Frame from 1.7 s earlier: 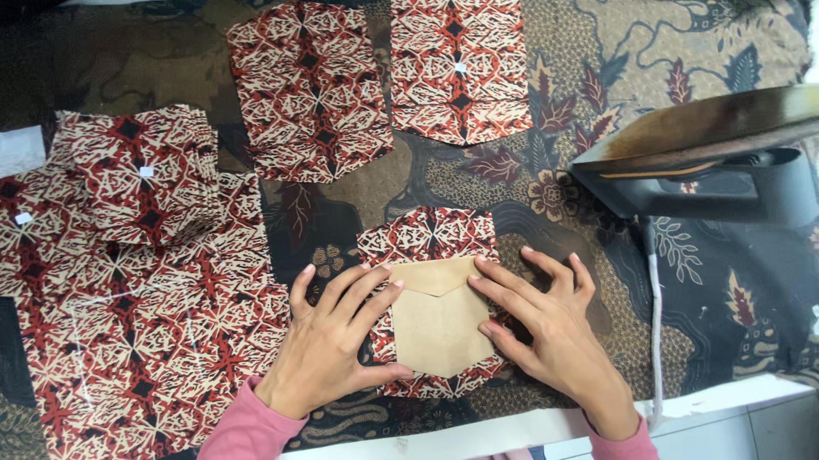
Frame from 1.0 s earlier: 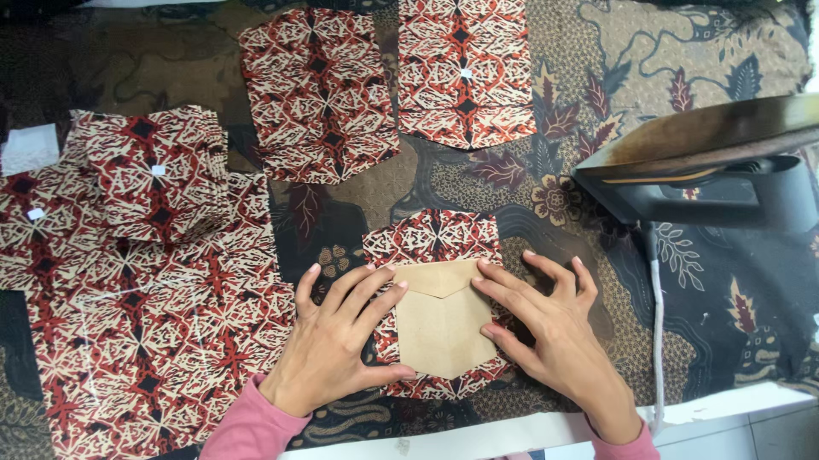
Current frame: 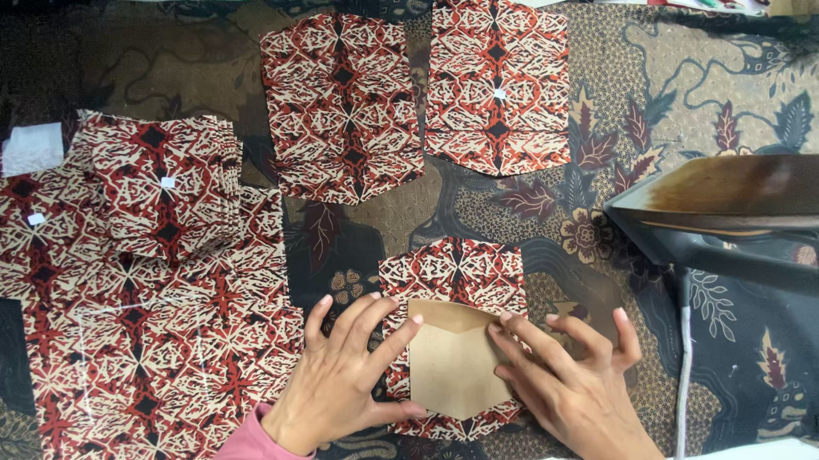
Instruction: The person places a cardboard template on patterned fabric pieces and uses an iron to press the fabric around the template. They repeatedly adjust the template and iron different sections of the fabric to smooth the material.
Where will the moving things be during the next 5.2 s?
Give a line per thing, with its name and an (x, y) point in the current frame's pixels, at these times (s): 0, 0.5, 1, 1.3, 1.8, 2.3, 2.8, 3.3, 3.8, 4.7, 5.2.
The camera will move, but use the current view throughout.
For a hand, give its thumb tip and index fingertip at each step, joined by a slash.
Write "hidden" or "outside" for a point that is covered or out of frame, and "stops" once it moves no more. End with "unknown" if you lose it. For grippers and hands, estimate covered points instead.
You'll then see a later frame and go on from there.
grey clothes iron: (723, 220) (723, 220) (723, 220) (723, 220) (723, 220) (723, 220) (723, 220) (723, 220) (767, 218) (597, 318) (799, 348)
tan cardboard pocket template: (457, 358) (456, 357) (456, 353) (457, 350) (459, 347) (458, 345) (463, 333) stops
left hand: (421, 414)/(413, 320) (421, 413)/(413, 322) (419, 415)/(410, 318) (421, 410)/(413, 315) (428, 401)/(412, 313) (426, 377)/(445, 321) (423, 369)/(454, 285) (421, 378)/(459, 291) (425, 370)/(463, 284) (426, 371)/(460, 287) (423, 367)/(452, 271)
right hand: (502, 370)/(495, 330) (500, 370)/(500, 329) (501, 371)/(493, 320) (501, 367)/(493, 317) (501, 363)/(495, 318) (498, 364)/(491, 336) (491, 315)/(490, 296) (485, 285)/(481, 267) (773, 249)/outside (545, 286)/(579, 257) (695, 274)/(737, 268)

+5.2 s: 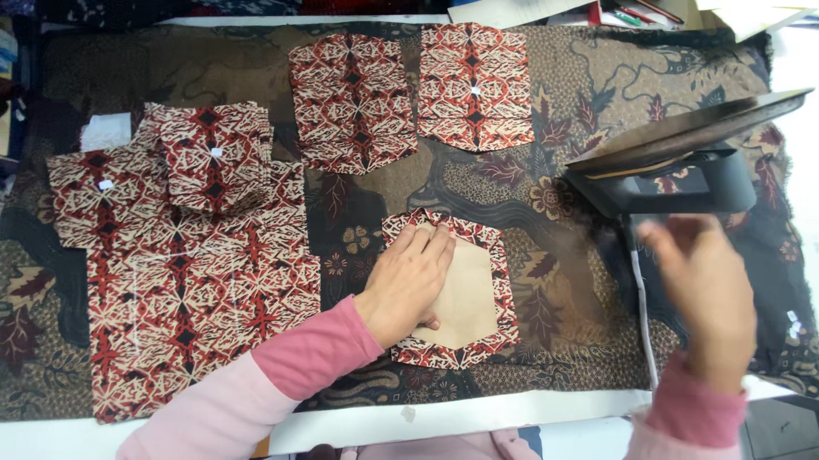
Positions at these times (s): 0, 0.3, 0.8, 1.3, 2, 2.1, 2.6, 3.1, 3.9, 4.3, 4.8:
grey clothes iron: (668, 164) (668, 164) (668, 164) (668, 164) (668, 164) (655, 190) (501, 238) (463, 234) (665, 160) stops
tan cardboard pocket template: (459, 291) (452, 295) (446, 291) (442, 298) (455, 306) (458, 305) (454, 305) (456, 307) (452, 300) (452, 300) (443, 299)
red patterned fabric pocket piece: (452, 290) (449, 291) (443, 291) (442, 298) (453, 306) (454, 306) (449, 306) (454, 307) (450, 302) (450, 301) (443, 303)
left hand: (426, 326)/(447, 233) (431, 329)/(447, 243) (423, 212)/(424, 194) (440, 222)/(441, 217) (435, 282)/(432, 237) (437, 281)/(433, 237) (433, 283)/(426, 243) (436, 320)/(423, 277) (438, 321)/(423, 279) (437, 314)/(421, 275) (404, 253)/(414, 241)
right hand: (641, 219)/(674, 216) (467, 261)/(462, 216) (457, 258)/(455, 220) (456, 258)/(455, 221) (644, 232)/(698, 227) (670, 198)/(696, 187) (488, 239)/(515, 212) (445, 249)/(485, 226) (611, 246)/(628, 249) (449, 233)/(449, 221) (451, 262)/(454, 255)

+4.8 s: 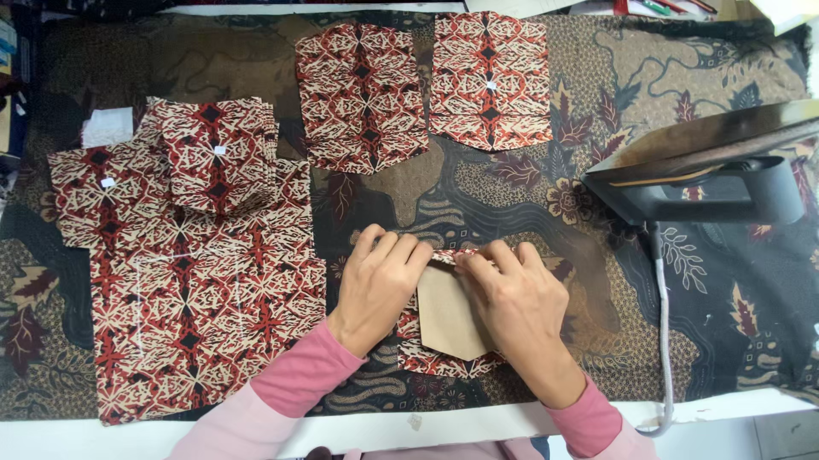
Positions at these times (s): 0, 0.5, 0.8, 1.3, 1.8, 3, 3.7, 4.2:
grey clothes iron: (701, 172) (701, 172) (701, 172) (553, 271) (492, 251) (699, 187) stops
tan cardboard pocket template: (453, 310) (456, 315) (467, 310) (470, 314) stops
left hand: (414, 263)/(423, 250) (436, 309)/(445, 275) (429, 312)/(443, 275) (446, 325)/(446, 274) (433, 320)/(436, 299) (444, 317)/(495, 268) (447, 313)/(504, 268) (446, 305)/(500, 266)
right hand: (463, 272)/(466, 265) (461, 305)/(466, 269) (682, 224)/(739, 213) (530, 279)/(562, 256) (455, 270)/(491, 243) (497, 312)/(531, 276) (507, 356)/(517, 330) (693, 228)/(746, 211)

